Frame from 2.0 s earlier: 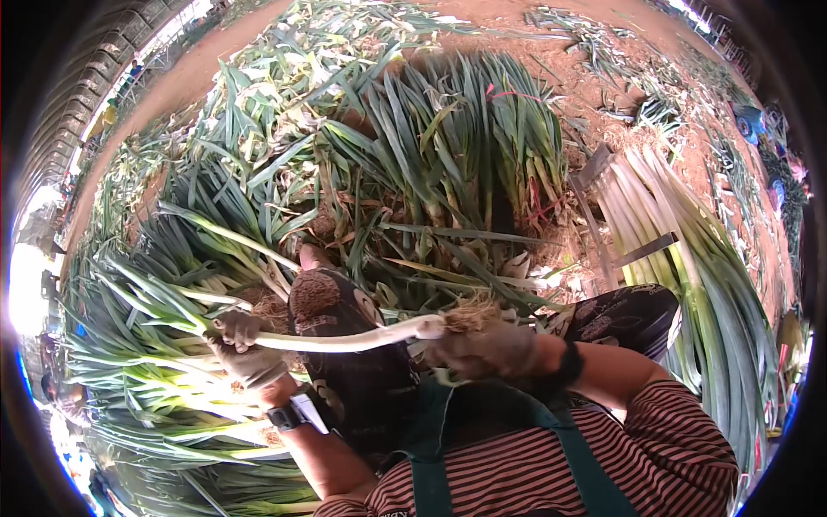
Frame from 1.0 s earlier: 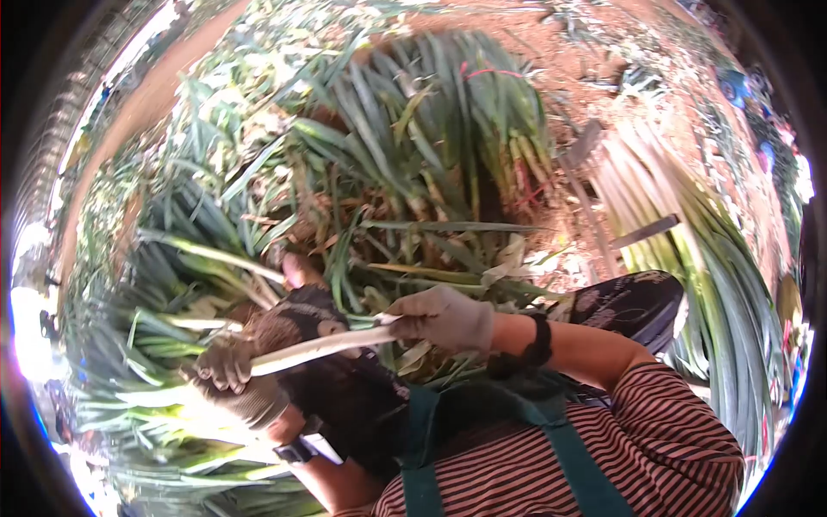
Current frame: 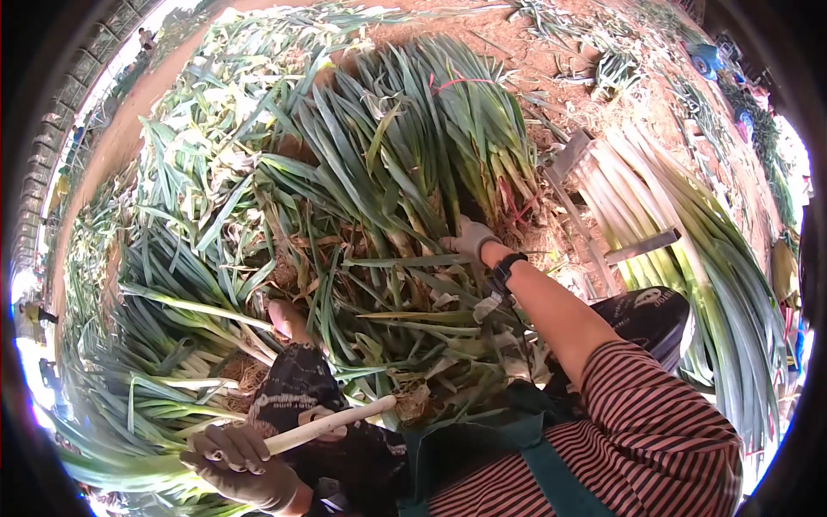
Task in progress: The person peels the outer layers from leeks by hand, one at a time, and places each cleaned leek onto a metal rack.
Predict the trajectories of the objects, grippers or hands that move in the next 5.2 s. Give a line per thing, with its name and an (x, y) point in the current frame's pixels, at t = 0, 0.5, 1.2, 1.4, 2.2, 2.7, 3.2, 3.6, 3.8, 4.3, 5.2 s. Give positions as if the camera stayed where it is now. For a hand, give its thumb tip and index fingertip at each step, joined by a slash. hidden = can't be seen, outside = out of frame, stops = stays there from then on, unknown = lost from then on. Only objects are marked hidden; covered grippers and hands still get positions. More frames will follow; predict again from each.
thick leek with white stalk: (226, 459) (233, 420) (243, 407) (246, 405) (232, 438) (238, 459) (218, 476) (232, 477) (237, 474) (232, 460) (221, 467)
slender leek: hidden hidden (381, 206) (380, 215) (366, 165) (249, 410) (250, 411) (218, 408) (241, 392) (236, 384) (262, 173)
unpeeled leek with dark leaves: (385, 204) (390, 228) (365, 223) (326, 260) stops
left hand: (184, 452)/(218, 457) (189, 413)/(228, 426) (190, 411)/(228, 415) (190, 408)/(227, 412) (214, 418)/(242, 419) (242, 428)/(255, 410) (211, 451)/(204, 398) (258, 464)/(243, 404) (278, 458)/(259, 412) (273, 431)/(276, 426) (249, 437)/(263, 428)
right hand: (443, 246)/(456, 226) (382, 328)/(383, 315) (389, 278)/(400, 261) (387, 262)/(397, 252) (355, 221)/(366, 206) (352, 374)/(353, 365) (382, 359)/(371, 314) (393, 448)/(391, 434) (418, 463)/(426, 468) (383, 447)/(387, 420) (402, 307)/(398, 304)

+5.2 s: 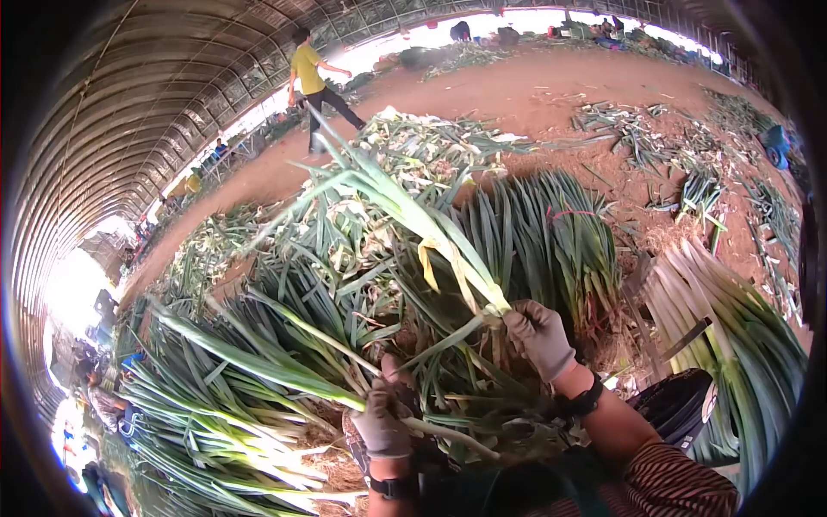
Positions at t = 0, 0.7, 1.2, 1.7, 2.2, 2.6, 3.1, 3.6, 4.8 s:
thick leek with white stalk: (342, 397) (370, 337) (320, 361) (359, 352) (367, 354) (332, 357) (335, 366) (363, 362) (366, 369)
slender leek: (446, 246) (403, 332) (362, 345) (386, 332) (392, 343) (376, 357) (368, 353) (391, 349) (406, 359)
left hand: (381, 382)/(393, 382) (404, 333)/(408, 334) (355, 340)/(358, 343) (392, 340)/(394, 329) (392, 350)/(403, 341) (352, 350)/(365, 345) (365, 348)/(375, 338) (392, 347)/(395, 346) (395, 369)/(405, 351)
right hand: (510, 313)/(506, 320) (474, 356)/(474, 359) (566, 322)/(577, 307) (422, 360)/(434, 349) (425, 376)/(437, 360) (487, 395)/(490, 381) (482, 371)/(483, 350) (464, 370)/(460, 366) (481, 399)/(486, 399)

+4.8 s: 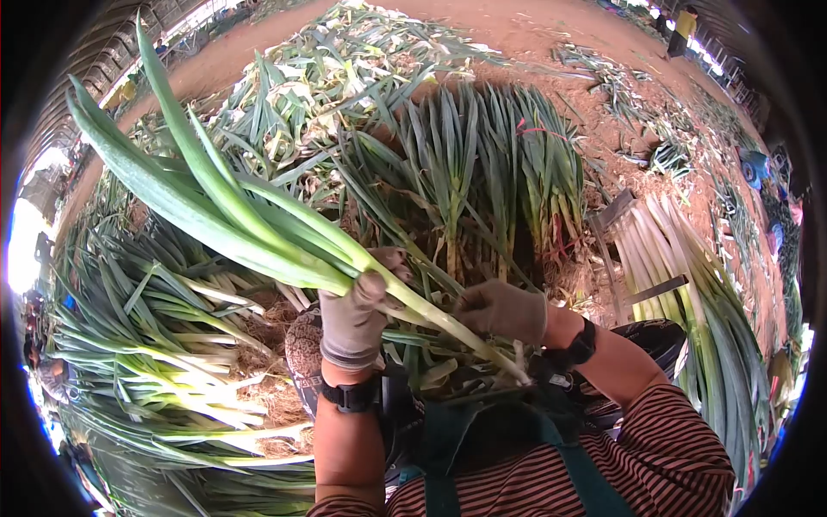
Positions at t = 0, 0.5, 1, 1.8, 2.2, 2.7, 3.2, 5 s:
thick leek with white stalk: (323, 278) (328, 271) (322, 275) (309, 284) (310, 277) (348, 266) (340, 268) hidden
slender leek: (364, 262) (372, 251) (363, 254) (340, 258) (341, 249) (395, 258) (392, 259) hidden
left hand: (372, 278)/(377, 251) (384, 250)/(387, 245) (373, 248)/(373, 244) (345, 259)/(344, 244) (349, 249)/(352, 236) (405, 251)/(399, 246) (392, 256)/(388, 253) unknown
right hand: (463, 321)/(466, 320) (436, 298)/(428, 291) (440, 298)/(437, 282) (517, 267)/(513, 269) (462, 311)/(463, 286) (448, 274)/(461, 246) (543, 228)/(536, 244) unknown

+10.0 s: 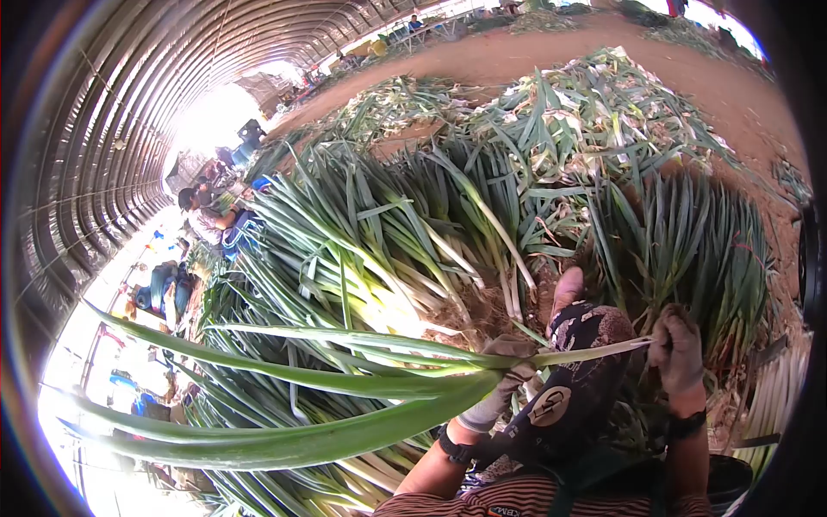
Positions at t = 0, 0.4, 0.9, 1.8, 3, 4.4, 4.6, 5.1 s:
thick leek with white stalk: (472, 388) (460, 382) (465, 389) (473, 379) (466, 363) (472, 381) stops
left hand: (531, 368)/(525, 351) (517, 364)/(509, 351) (532, 379)/(525, 353) (537, 366)/(524, 346) (518, 350)/(516, 350) (521, 363)/(510, 357) stops
right hand: (676, 311)/(668, 319) (707, 338)/(714, 333) (596, 372)/(602, 362) (596, 371)/(602, 354) (596, 371)/(603, 363) (564, 379)/(572, 361) stops

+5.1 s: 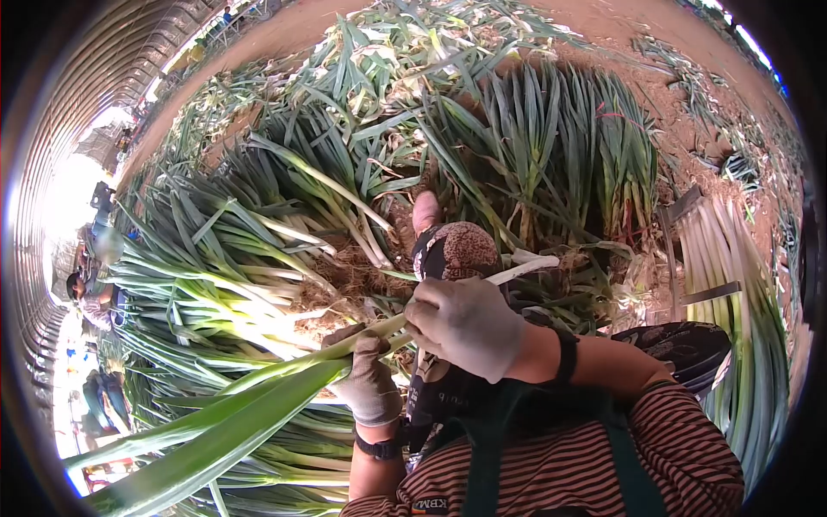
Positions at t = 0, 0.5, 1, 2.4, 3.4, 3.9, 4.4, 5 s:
thick leek with white stalk: (326, 372) (316, 368) (314, 368) (311, 378) (264, 418) outside hidden hidden
slender leek: (368, 335) (366, 331) (369, 325) (370, 341) (304, 393) outside hidden hidden
left hand: (366, 336)/(358, 331) (358, 333)/(352, 327) (345, 331)/(346, 326) (346, 356)/(326, 339) (284, 407)/(277, 403) outside unknown
right hand: (421, 331)/(423, 317) (464, 289)/(468, 283) (629, 204)/(624, 208) (502, 279)/(502, 266) (572, 230)/(582, 235) (505, 247)/(511, 239) unknown

